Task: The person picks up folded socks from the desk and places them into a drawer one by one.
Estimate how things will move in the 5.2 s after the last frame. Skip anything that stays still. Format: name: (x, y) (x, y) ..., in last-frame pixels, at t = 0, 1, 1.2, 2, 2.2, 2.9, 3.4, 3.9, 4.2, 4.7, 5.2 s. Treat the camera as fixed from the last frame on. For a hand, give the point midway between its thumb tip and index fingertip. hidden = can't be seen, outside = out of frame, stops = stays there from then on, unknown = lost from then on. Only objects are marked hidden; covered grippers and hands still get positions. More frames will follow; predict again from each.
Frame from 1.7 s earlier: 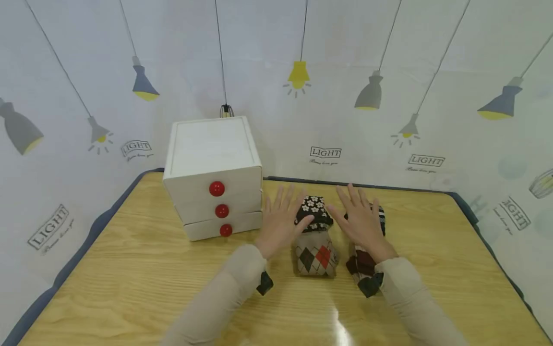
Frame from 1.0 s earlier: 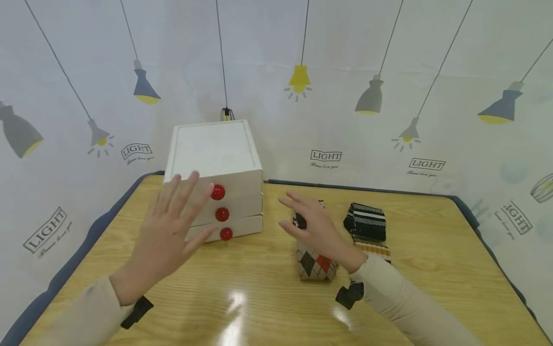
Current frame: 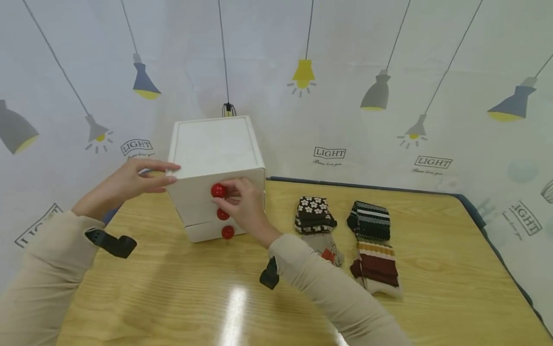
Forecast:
white drawer with red knob: (218, 187) (220, 220) (221, 237) (224, 253) stops
maroon socks with striped cuffs: (377, 266) (377, 266) (377, 266) (377, 266) (377, 266) (377, 266) (370, 276) (372, 279) (373, 280) hidden hidden
right hand: (220, 192) (224, 229) (227, 244) (261, 261) (322, 242) (376, 243) (374, 249) (379, 245) (382, 245) (370, 207) unknown

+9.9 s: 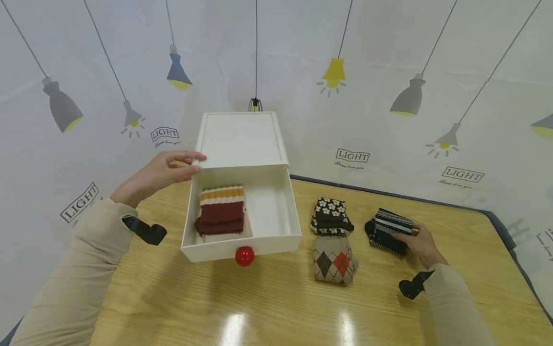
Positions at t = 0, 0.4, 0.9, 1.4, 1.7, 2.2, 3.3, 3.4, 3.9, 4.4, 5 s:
black and white striped socks: (391, 232) (390, 232) (392, 234) (385, 215) (359, 199) (293, 191) (261, 207) (261, 206) (265, 207) (270, 210) (270, 210)
right hand: (393, 225) (395, 225) (396, 224) (394, 203) (369, 183) (304, 170) (266, 188) (266, 189) (267, 187) (269, 181) (265, 257)

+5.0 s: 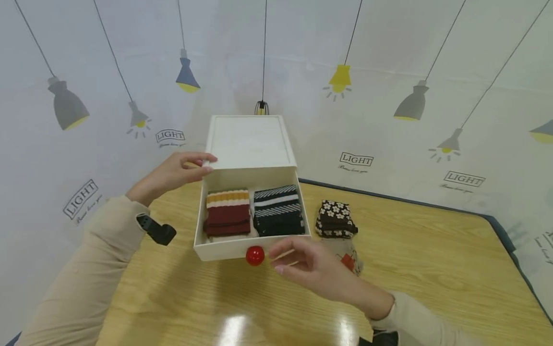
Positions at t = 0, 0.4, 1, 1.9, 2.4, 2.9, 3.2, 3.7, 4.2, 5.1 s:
white drawer with red knob: (253, 246) (253, 246) (253, 246) (252, 191) (250, 180) stops
white drawer with red knob: hidden hidden hidden (243, 204) (243, 204) (243, 204) (247, 201) (251, 213) (253, 249) (251, 274)
right hand: (274, 257) (262, 261) (257, 256) (255, 195) (254, 182) (253, 201) (249, 204) (250, 218) (257, 255) (256, 283)

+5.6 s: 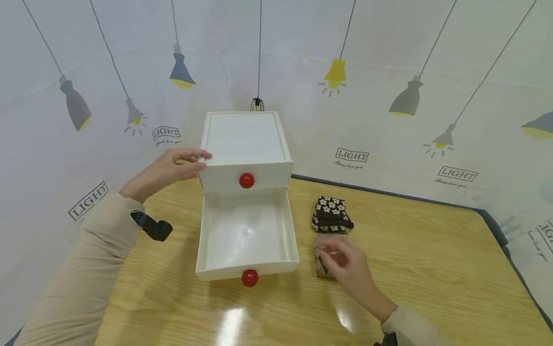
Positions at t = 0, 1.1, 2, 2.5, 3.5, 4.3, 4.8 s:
beige argyle socks: (327, 258) (336, 256) (334, 259) (334, 260) (277, 221) (240, 230) (239, 233)
right hand: (318, 246) (340, 239) (341, 241) (340, 243) (286, 201) (250, 208) (249, 209)

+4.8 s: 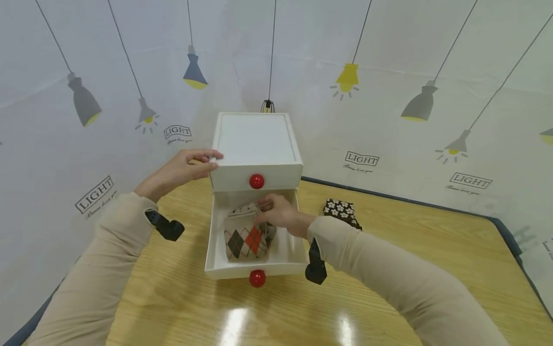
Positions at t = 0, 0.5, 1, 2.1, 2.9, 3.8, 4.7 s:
white drawer with red knob: (256, 270) (256, 270) (256, 270) (256, 271) (257, 235) (255, 201) (255, 201)
right hand: (258, 210) (261, 210) (279, 261) (259, 275) (262, 237) (260, 202) (257, 219)

